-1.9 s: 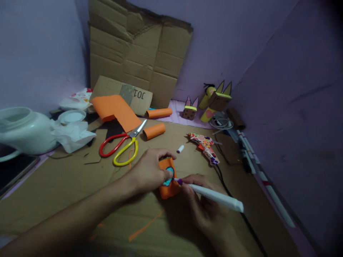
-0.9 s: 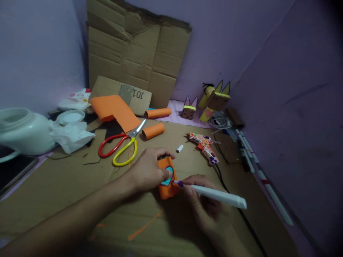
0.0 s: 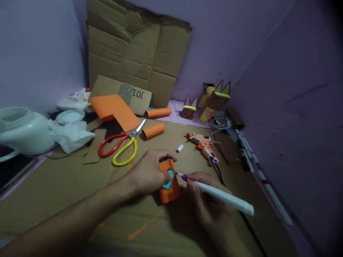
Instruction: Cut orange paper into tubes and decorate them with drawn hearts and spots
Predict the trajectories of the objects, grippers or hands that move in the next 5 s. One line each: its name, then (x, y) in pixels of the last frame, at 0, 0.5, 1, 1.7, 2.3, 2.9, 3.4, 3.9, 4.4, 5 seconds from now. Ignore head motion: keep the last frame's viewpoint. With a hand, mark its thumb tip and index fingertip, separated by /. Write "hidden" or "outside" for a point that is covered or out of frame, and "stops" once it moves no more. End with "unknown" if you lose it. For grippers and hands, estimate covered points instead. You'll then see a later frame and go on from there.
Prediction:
flattened orange paper tube with drawn heart: (169, 181) (169, 181) (168, 176) (178, 164) (180, 164) (180, 163) (171, 168) (172, 171) stops
white marker with purple tip: (217, 193) (214, 193) (194, 179) (203, 176) (204, 175) (205, 177) (244, 162) (229, 180) (221, 178) (219, 177)
blue paper heart: (168, 178) (168, 178) (167, 174) (176, 163) (161, 147) hidden hidden hidden hidden hidden
left hand: (171, 176)/(178, 162) (171, 175)/(178, 162) (175, 173)/(180, 156) (178, 160)/(169, 146) (163, 146)/(155, 140) (183, 162)/(174, 148) (183, 160)/(176, 160) (186, 161)/(178, 166) (185, 163)/(178, 166) (183, 166)/(177, 166)
right hand: (189, 184)/(185, 181) (187, 186)/(184, 185) (175, 182)/(179, 167) (184, 171)/(189, 162) (184, 170)/(191, 162) (184, 171)/(192, 164) (230, 154)/(211, 150) (210, 167)/(201, 176) (203, 166)/(195, 175) (200, 167)/(194, 176)

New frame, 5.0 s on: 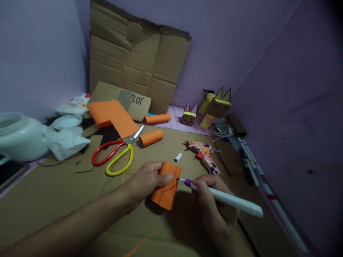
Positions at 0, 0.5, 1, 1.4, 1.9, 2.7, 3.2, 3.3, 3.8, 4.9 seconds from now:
flattened orange paper tube with drawn heart: (166, 186) (166, 186) (167, 186) (167, 186) (170, 189) (178, 184) (180, 188) (180, 190) (183, 197) (146, 142)
white marker with purple tip: (220, 195) (220, 196) (220, 197) (220, 198) (210, 177) (216, 176) (218, 184) (218, 183) (218, 188) (280, 175)
blue paper heart: hidden hidden hidden hidden hidden (155, 170) (155, 170) (155, 170) (155, 170) (259, 170)
left hand: (179, 180)/(174, 178) (181, 181)/(174, 179) (180, 181)/(173, 179) (181, 181)/(174, 179) (186, 186)/(179, 180) (185, 183)/(189, 183) (194, 209)/(188, 198) (193, 211)/(189, 196) (203, 232)/(190, 208) (155, 151)/(153, 149)
right hand: (198, 182)/(192, 191) (198, 182)/(192, 192) (197, 184)/(191, 195) (197, 184)/(192, 194) (192, 169)/(191, 161) (196, 172)/(199, 161) (194, 177)/(198, 166) (195, 178)/(198, 168) (192, 178)/(197, 174) (262, 169)/(269, 166)

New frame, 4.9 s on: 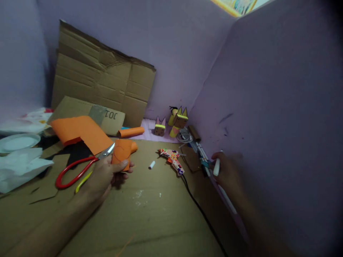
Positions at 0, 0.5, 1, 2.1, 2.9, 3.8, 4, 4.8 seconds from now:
flattened orange paper tube with drawn heart: (122, 155) (128, 163) (138, 170) (142, 176) stops
white marker with purple tip: (217, 166) (206, 173) (186, 188) (166, 177) (163, 178) (164, 178) (164, 177) (166, 179)
left hand: (130, 162)/(128, 161) (136, 170)/(134, 169) (146, 174)/(143, 177) (144, 187)/(148, 178) (144, 187)/(147, 183) stops

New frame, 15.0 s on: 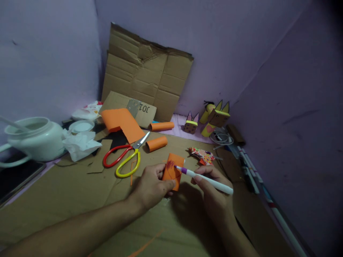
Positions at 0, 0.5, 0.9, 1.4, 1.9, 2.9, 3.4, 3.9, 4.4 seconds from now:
right hand: (194, 175)/(196, 176) (193, 175)/(194, 175) (190, 179)/(190, 179) (189, 179)/(190, 180) (190, 179)/(191, 179) (189, 181)/(190, 181) (190, 180)/(189, 180) (191, 182)/(191, 183) (194, 176)/(194, 176)

